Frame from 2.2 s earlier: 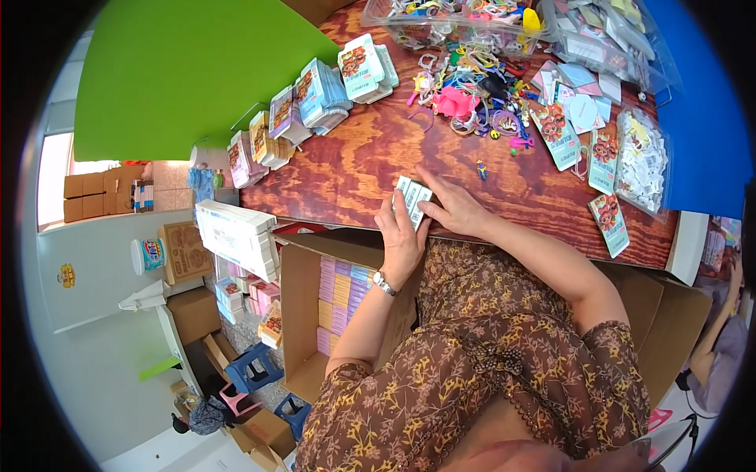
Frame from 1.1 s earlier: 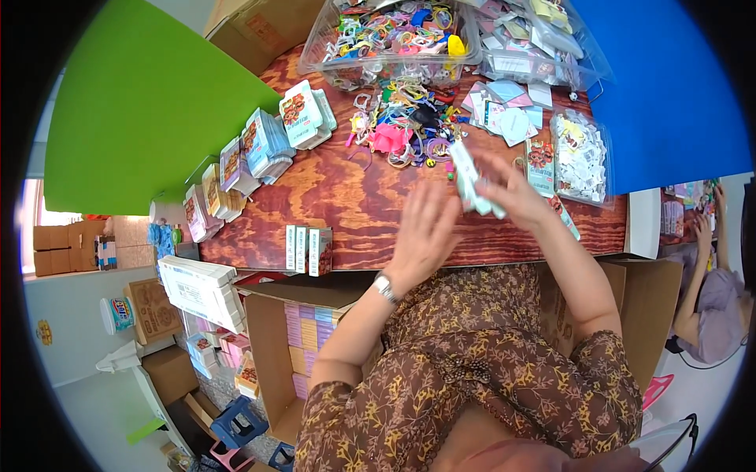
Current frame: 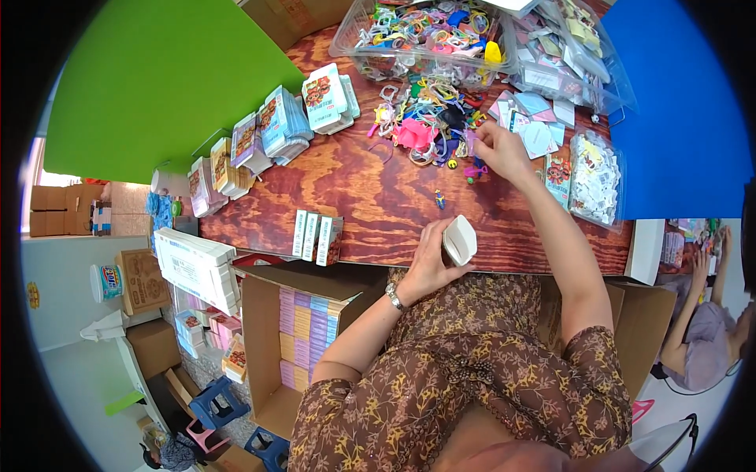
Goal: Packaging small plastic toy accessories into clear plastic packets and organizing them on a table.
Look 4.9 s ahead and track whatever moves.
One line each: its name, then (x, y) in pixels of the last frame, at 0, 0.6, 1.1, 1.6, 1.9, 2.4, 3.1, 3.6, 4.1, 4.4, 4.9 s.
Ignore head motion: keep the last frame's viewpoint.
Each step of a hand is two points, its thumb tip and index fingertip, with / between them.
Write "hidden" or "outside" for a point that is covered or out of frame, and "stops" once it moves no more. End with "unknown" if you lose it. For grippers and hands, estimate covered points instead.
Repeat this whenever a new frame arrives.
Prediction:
mint-green printed carton: (458, 241) (455, 237) (454, 220) (454, 227) (449, 230) (446, 233) (451, 211) (453, 211) (456, 214) (457, 212) (462, 210)
pale blue flat packet: (537, 139) (535, 137) (519, 142) (458, 224) hidden hidden hidden hidden hidden hidden hidden
purple plastic keychain toy: (470, 144) (460, 174) (460, 174) (460, 174) (460, 174) (456, 167) (463, 194) (461, 204) (460, 205) (462, 199) (472, 205)
left hand: (469, 266)/(453, 218) (466, 259)/(446, 219) (465, 240)/(439, 206) (466, 237)/(442, 211) (455, 249)/(432, 220) (451, 253)/(427, 222) (459, 233)/(429, 210) (456, 232)/(431, 198) (463, 237)/(434, 199) (461, 236)/(436, 199) (466, 234)/(444, 198)
right hand: (477, 142)/(483, 140) (531, 152)/(546, 125) (537, 139)/(536, 134) (472, 226)/(466, 215) (470, 209)/(460, 194) (462, 157)/(456, 150) (476, 186)/(474, 182) (477, 209)/(473, 195) (471, 211)/(470, 199) (476, 208)/(475, 197) (471, 224)/(458, 208)

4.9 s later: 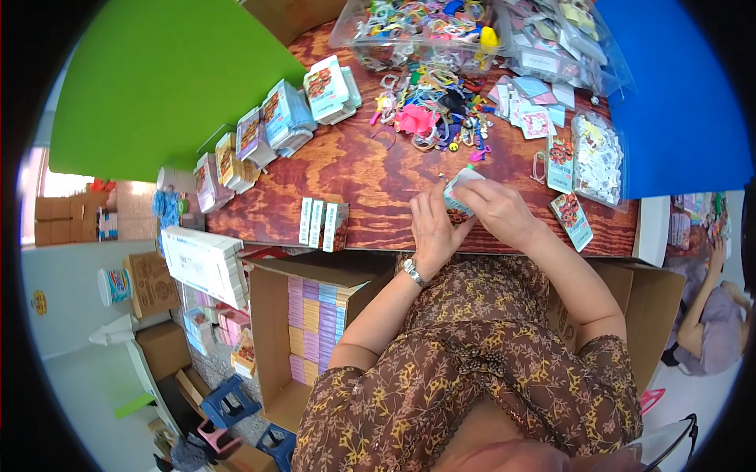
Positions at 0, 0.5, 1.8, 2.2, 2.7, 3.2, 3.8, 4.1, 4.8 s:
mint-green printed carton: (461, 194) (469, 202) (476, 217) (475, 217) (488, 201) (481, 198) (480, 198) (485, 203) (485, 210)
purple plastic keychain toy: (470, 187) (482, 192) (476, 214) (474, 214) (487, 198) (482, 197) (475, 196) (481, 204) (484, 211)
small white plastic piece: hidden hidden hidden (588, 167) (562, 167) hidden hidden hidden hidden
left hand: (466, 217)/(441, 182) (471, 225)/(455, 185) (474, 234)/(466, 192) (471, 234)/(464, 193) (491, 220)/(471, 188) (490, 218)/(469, 181) (490, 216)/(461, 180) (475, 229)/(467, 198) (472, 222)/(473, 210)
right hand: (470, 205)/(456, 189) (485, 207)/(482, 195) (585, 142)/(593, 139) (587, 174)/(593, 165) (560, 176)/(565, 167) (494, 207)/(492, 194) (496, 215)/(494, 196) (502, 220)/(496, 205) (501, 212)/(502, 195)

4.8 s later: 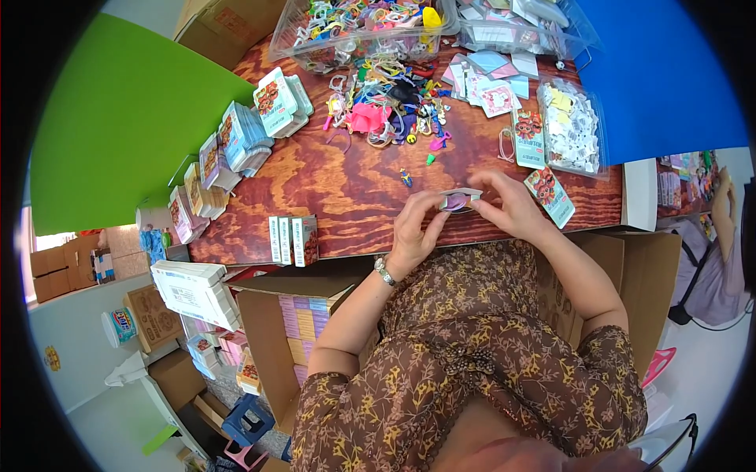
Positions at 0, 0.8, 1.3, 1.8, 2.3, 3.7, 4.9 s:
right hand: (475, 201)/(474, 183) (480, 207)/(465, 197) (471, 212)/(464, 201) (470, 210)/(458, 197) (471, 215)/(457, 199) (479, 208)/(473, 195) (472, 213)/(465, 202)

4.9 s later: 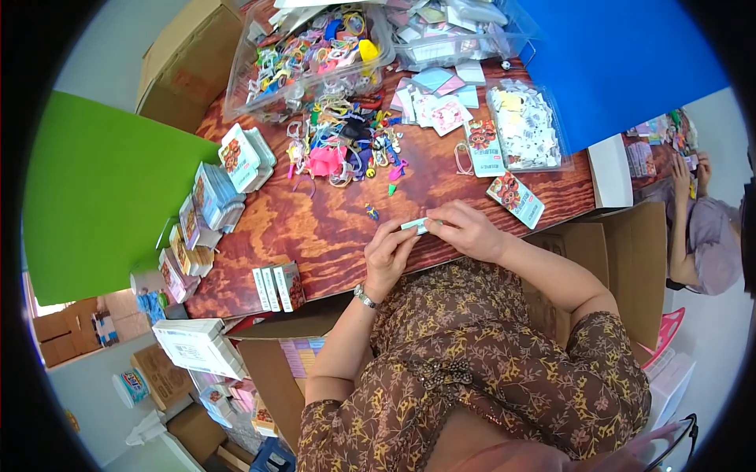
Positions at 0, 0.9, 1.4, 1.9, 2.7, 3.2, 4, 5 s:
mint-green printed carton: (416, 225) (298, 276) (303, 278) (301, 289) stops
mint-green printed carton: (484, 147) (479, 148) (482, 136) (439, 233) (402, 248) (398, 247) (407, 216) (380, 235)
pink-and-white patterned packet: (449, 116) (449, 116) (449, 116) (449, 116) (449, 116) (442, 103) (434, 206) hidden
left hand: (416, 236)/(413, 228) (300, 278)/(286, 265) (306, 274)/(287, 259) (433, 264)/(408, 210) (410, 260)/(386, 234) (412, 263)/(383, 231) (416, 234)/(391, 200) (394, 246)/(365, 221)
right hand: (439, 231)/(429, 223) (489, 165)/(478, 137) (494, 142)/(488, 126) (446, 216)/(437, 208) (453, 150)/(445, 135) (435, 119)/(439, 93) (463, 199)/(449, 183) (646, 186)/(657, 170)

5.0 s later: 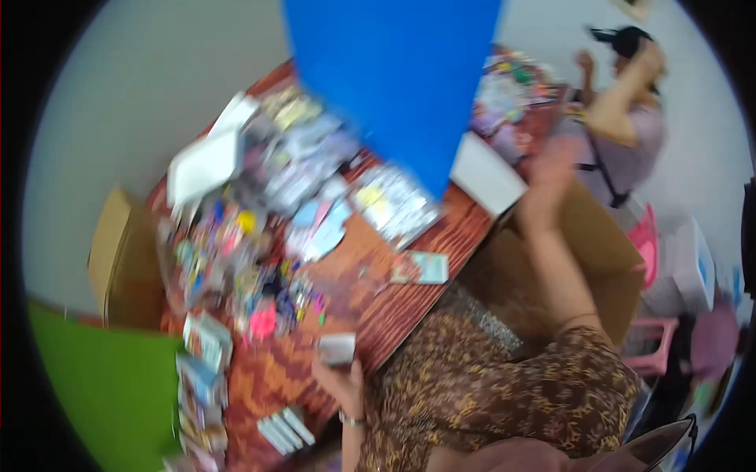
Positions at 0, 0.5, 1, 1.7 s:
bright pink plastic toy: (262, 321) (262, 321) (286, 317) hidden
left hand: (354, 352)/(320, 344) (359, 364)/(321, 353) (356, 368)/(319, 363) (356, 359)/(314, 360)
right hand: (520, 176)/(523, 154) (337, 293)/(312, 297) (286, 305)/(281, 304) (265, 308)/(255, 301)

